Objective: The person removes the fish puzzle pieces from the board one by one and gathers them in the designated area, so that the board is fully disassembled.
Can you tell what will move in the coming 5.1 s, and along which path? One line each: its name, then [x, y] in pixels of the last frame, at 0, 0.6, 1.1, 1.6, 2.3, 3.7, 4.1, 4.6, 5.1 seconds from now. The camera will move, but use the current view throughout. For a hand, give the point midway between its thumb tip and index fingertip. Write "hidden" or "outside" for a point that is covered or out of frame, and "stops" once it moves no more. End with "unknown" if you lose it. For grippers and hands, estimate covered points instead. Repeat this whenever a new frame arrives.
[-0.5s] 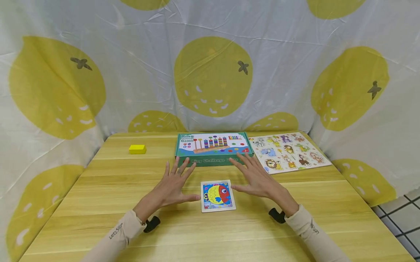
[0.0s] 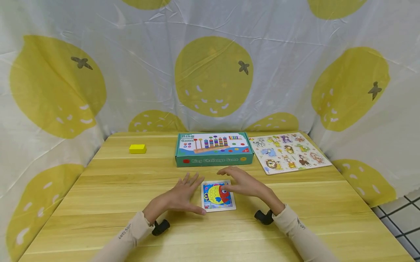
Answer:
right hand: [215, 181] [207, 186] [207, 187] [207, 187] [208, 187] [207, 185] [206, 184] [205, 184] [209, 180]

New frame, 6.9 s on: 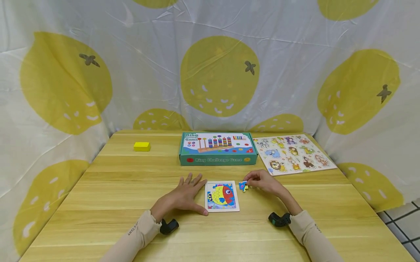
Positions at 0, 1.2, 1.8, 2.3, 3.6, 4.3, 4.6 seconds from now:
right hand: [242, 182] [241, 183] [224, 181] [218, 187] stops

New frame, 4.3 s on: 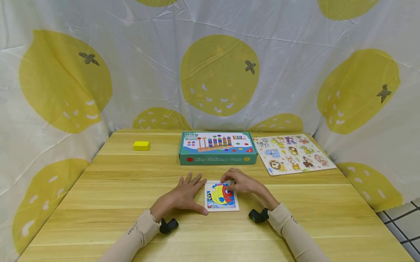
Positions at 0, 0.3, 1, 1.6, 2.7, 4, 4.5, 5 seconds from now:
yellow and red edge puzzle piece: [220, 187] [220, 187] [219, 186] [220, 186] [219, 184] [239, 182] [248, 182] [254, 183]
right hand: [220, 187] [220, 186] [219, 185] [218, 186] [218, 184] [239, 181] [248, 181] [255, 182]

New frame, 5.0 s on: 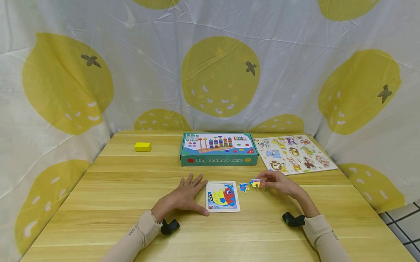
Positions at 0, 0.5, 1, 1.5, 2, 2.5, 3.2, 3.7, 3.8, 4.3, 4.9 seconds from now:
right hand: [256, 183] [256, 185] [256, 185] [256, 185] [256, 185] [256, 185] [256, 185] [256, 186] [256, 186] [255, 185] [248, 179]

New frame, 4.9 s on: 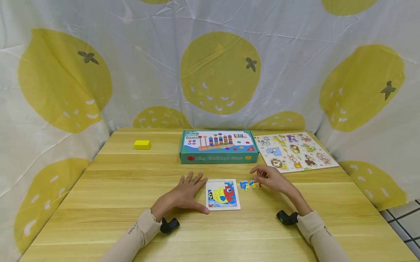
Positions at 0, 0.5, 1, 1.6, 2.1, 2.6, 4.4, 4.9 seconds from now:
right hand: [248, 177] [228, 178] [227, 186] [227, 188] [227, 188] [228, 188] [225, 186] [225, 186]

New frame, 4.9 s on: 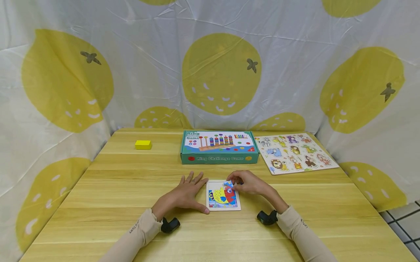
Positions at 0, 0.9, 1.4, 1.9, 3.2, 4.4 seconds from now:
blue and red corner puzzle piece: [228, 186] [228, 184] [229, 183] [237, 181] [263, 178] [268, 184]
right hand: [226, 186] [225, 185] [226, 184] [234, 182] [261, 178] [266, 184]

